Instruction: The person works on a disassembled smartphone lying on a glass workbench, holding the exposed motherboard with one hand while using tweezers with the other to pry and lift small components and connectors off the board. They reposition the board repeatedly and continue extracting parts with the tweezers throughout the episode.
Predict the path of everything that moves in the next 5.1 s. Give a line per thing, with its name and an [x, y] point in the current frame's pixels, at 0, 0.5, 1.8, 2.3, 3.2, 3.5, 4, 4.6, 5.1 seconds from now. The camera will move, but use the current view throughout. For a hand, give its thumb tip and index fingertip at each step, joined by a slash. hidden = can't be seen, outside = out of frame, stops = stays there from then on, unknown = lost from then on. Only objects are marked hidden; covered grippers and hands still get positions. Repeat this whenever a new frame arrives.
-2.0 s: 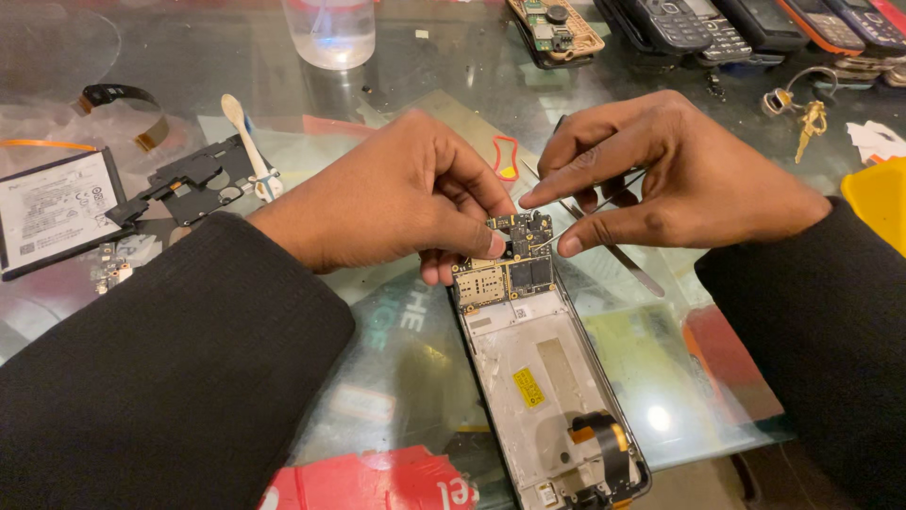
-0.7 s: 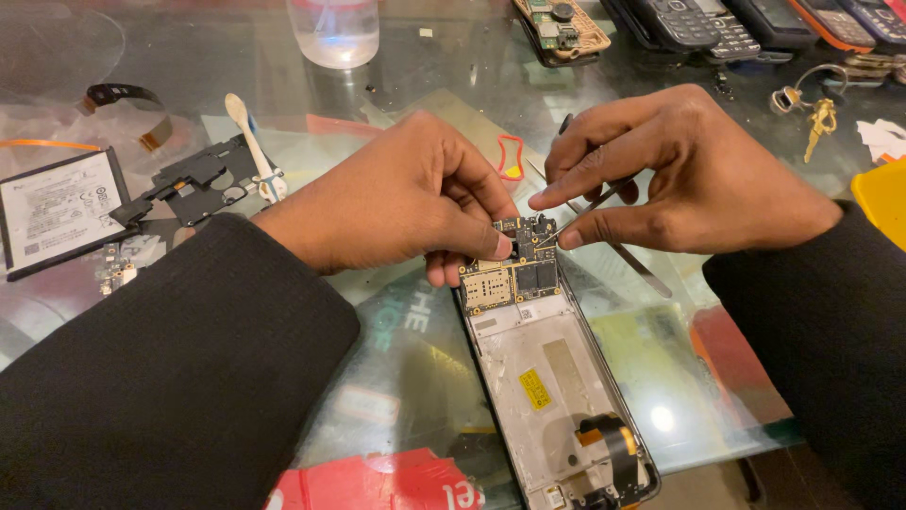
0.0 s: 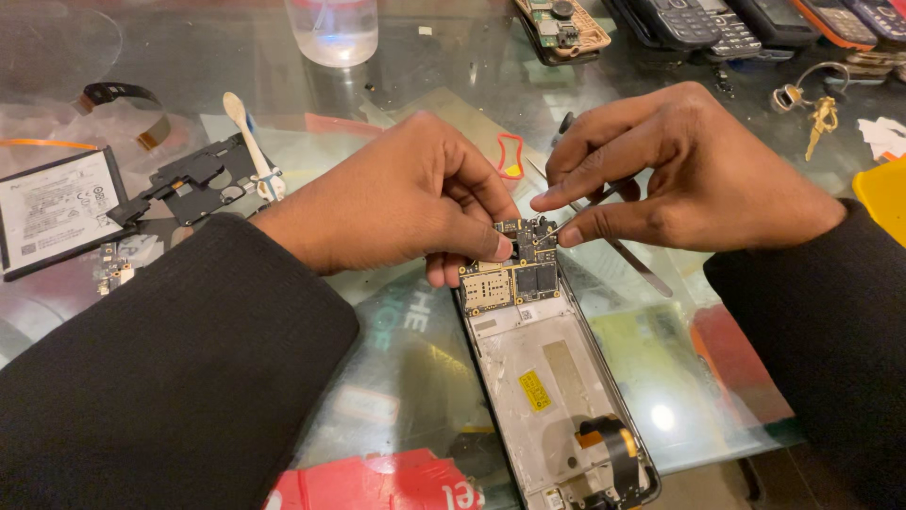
black smartphone motherboard: [512, 266] [514, 263] [514, 248] [514, 247] [506, 251] stops
metal tweezers: [597, 200] [600, 194] [599, 182] [596, 185] [592, 189] stops
left hand: [500, 251]/[508, 234] [506, 248]/[511, 232] [506, 236]/[501, 218] [508, 235]/[499, 215] [500, 239]/[492, 225] stops
right hand: [570, 245]/[542, 205] [570, 244]/[545, 203] [562, 221]/[542, 173] [561, 216]/[541, 171] [560, 220]/[524, 173] [557, 217]/[527, 177] [553, 216]/[529, 181] stops

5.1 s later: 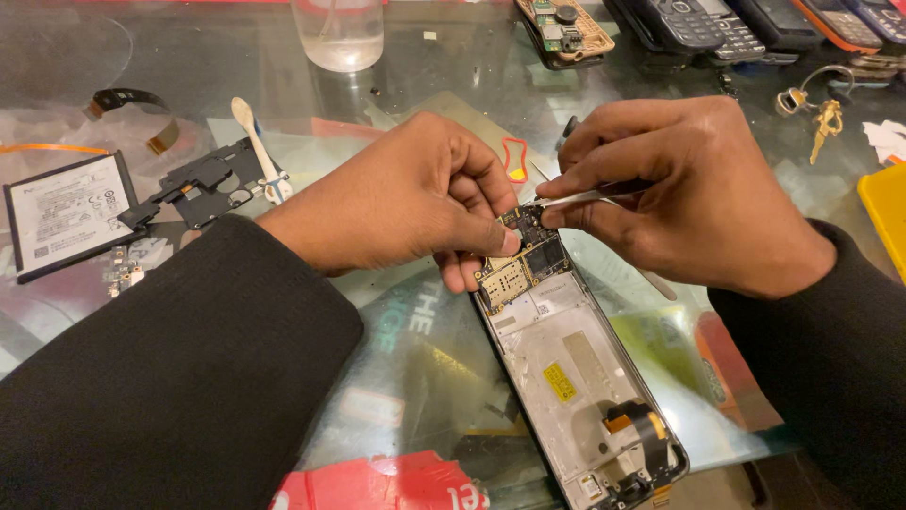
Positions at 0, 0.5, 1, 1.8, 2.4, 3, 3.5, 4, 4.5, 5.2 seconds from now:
black smartphone motherboard: [522, 258] [532, 256] [537, 257] [537, 257] [538, 255] [537, 255] [536, 257] [540, 260] stops
metal tweezers: [609, 191] [620, 204] [625, 206] [628, 195] [627, 190] [622, 189] [618, 190] [627, 190] [636, 175] [637, 164]
open smartphone chassis: [573, 371] [578, 375] [581, 378] [581, 382] [581, 382] [579, 380] [577, 380] [574, 387] [572, 391] [572, 396]
left hand: [513, 243]/[508, 231] [528, 245]/[529, 237] [531, 244]/[531, 233] [532, 242]/[529, 228] [535, 242]/[529, 234] [534, 243]/[527, 233] [533, 245]/[527, 231] [538, 245]/[534, 235] [545, 241]/[542, 228] [545, 245]/[539, 226]
right hand: [569, 214]/[554, 187] [580, 244]/[561, 180] [584, 248]/[559, 188] [593, 224]/[560, 182] [591, 220]/[561, 183] [590, 215]/[552, 180] [589, 213]/[561, 184] [582, 214]/[587, 202] [588, 208]/[585, 206] [591, 192]/[586, 210]

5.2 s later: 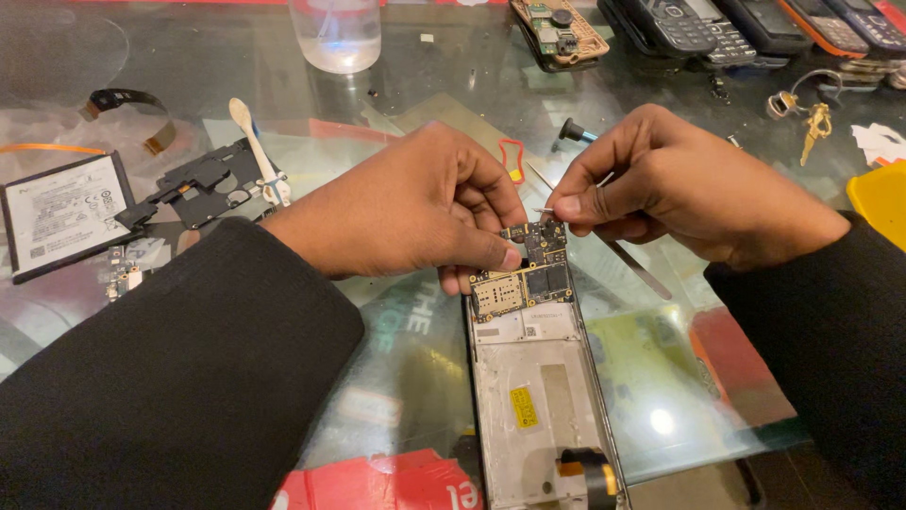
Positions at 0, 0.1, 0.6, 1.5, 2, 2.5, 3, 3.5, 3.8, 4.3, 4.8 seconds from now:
metal tweezers: [606, 184] [603, 181] [603, 200] [619, 201] [600, 212] [599, 211] [609, 206] [599, 212] [593, 215] [601, 215] [602, 210]
open smartphone chassis: [542, 398] [543, 397] [545, 386] [547, 380] [536, 386] [538, 381] stops
right hand: [565, 209]/[561, 225] [562, 204]/[561, 223] [567, 179]/[548, 201] [579, 230]/[562, 191] [567, 228]/[553, 201] [566, 232]/[550, 204] [575, 223]/[564, 195] [573, 229]/[554, 203] [564, 230]/[544, 208] [573, 228]/[553, 215] [578, 227]/[560, 208]

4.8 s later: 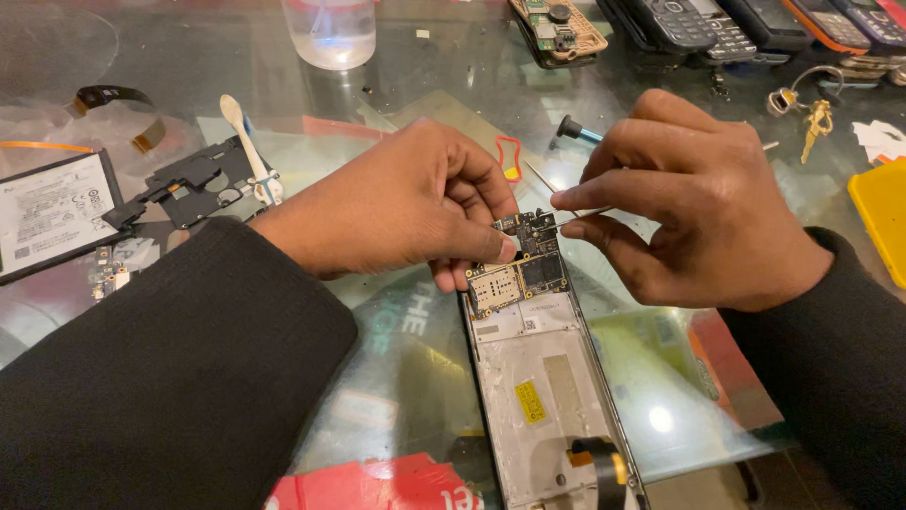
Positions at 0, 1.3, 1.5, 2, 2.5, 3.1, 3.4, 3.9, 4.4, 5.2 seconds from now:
black smartphone motherboard: [517, 265] [520, 269] [516, 270] [513, 268] [516, 264] [508, 266] [509, 274] stops
metal tweezers: [612, 207] [615, 210] [612, 211] [608, 211] [607, 212] [597, 219] [600, 223] [592, 226] [596, 230] [595, 220]
open smartphone chassis: [548, 392] [547, 397] [545, 401] [546, 397] [545, 388] [535, 389] [526, 397] [523, 408] [523, 409] [531, 403]
left hand: [512, 251]/[507, 239] [513, 256]/[505, 248] [510, 259]/[505, 250] [506, 257]/[502, 243] [512, 254]/[509, 241] [502, 256]/[497, 243] [505, 260]/[502, 251] [494, 265]/[491, 254] stops
right hand: [585, 225]/[566, 204] [586, 228]/[566, 212] [576, 233]/[566, 214] [569, 232]/[563, 218] [574, 229]/[558, 207] [564, 235]/[553, 216] [567, 241]/[559, 224] [556, 246]/[554, 230] [557, 247]/[574, 234] [560, 247]/[566, 228]

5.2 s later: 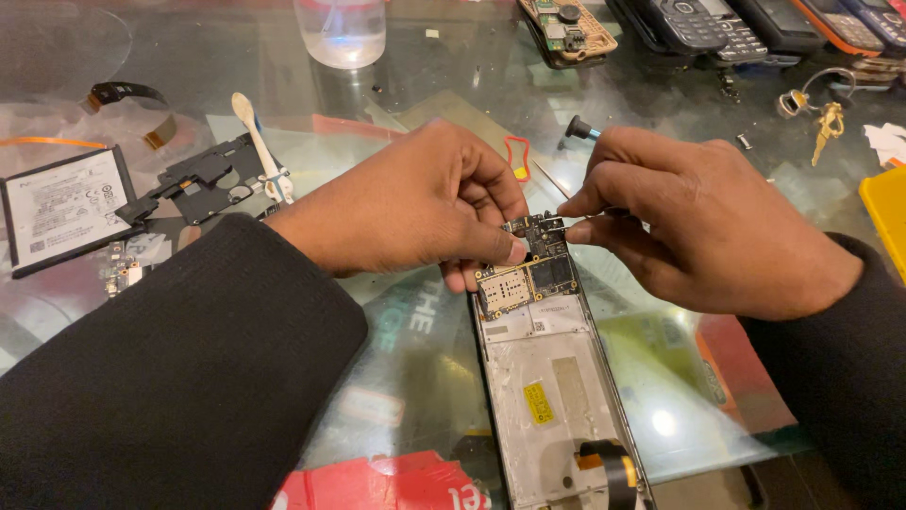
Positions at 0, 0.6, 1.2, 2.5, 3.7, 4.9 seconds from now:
black smartphone motherboard: [527, 266] [526, 269] [521, 255] [489, 262] [478, 277] [499, 270]
metal tweezers: [620, 211] [619, 219] [614, 214] [576, 227] [570, 234] [610, 212]
open smartphone chassis: [555, 395] [546, 394] [546, 368] [512, 382] [494, 399] [516, 394]
left hand: [522, 254]/[515, 243] [521, 255]/[519, 246] [514, 243]/[515, 233] [483, 254]/[477, 242] [472, 266]/[469, 250] [493, 258]/[491, 242]
right hand: [583, 239]/[590, 219] [584, 235]/[587, 213] [589, 229]/[578, 208] [544, 244]/[542, 219] [530, 255]/[521, 226] [572, 241]/[563, 205]

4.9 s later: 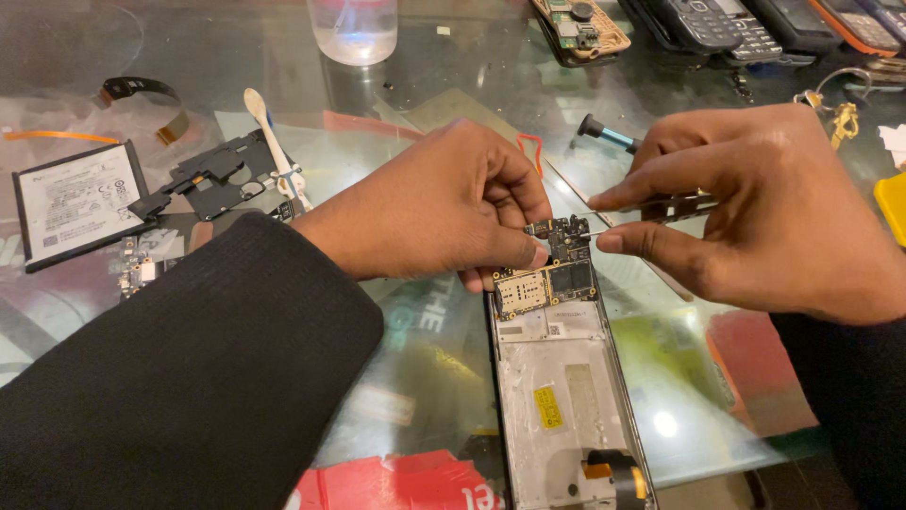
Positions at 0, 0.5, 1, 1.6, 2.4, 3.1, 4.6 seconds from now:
black smartphone motherboard: [545, 269] [567, 263] [581, 261] [612, 236] [582, 252] [576, 253] [585, 258]
metal tweezers: [662, 210] [682, 199] [676, 179] [692, 152] [659, 169] [652, 169] [669, 172]
open smartphone chassis: [565, 398] [590, 400] [589, 398] [618, 357] [584, 370] [575, 370] [589, 379]
left hand: [540, 257]/[535, 240] [566, 251]/[559, 239] [587, 240]/[581, 238] [616, 223]/[610, 217] [585, 240]/[583, 233] [579, 240]/[574, 229] [588, 245]/[583, 237]
right hand: [619, 240]/[611, 202] [631, 229]/[614, 190] [646, 232]/[622, 209] [660, 207]/[641, 191] [627, 218]/[616, 207] [621, 223]/[610, 210] [632, 220]/[634, 205]

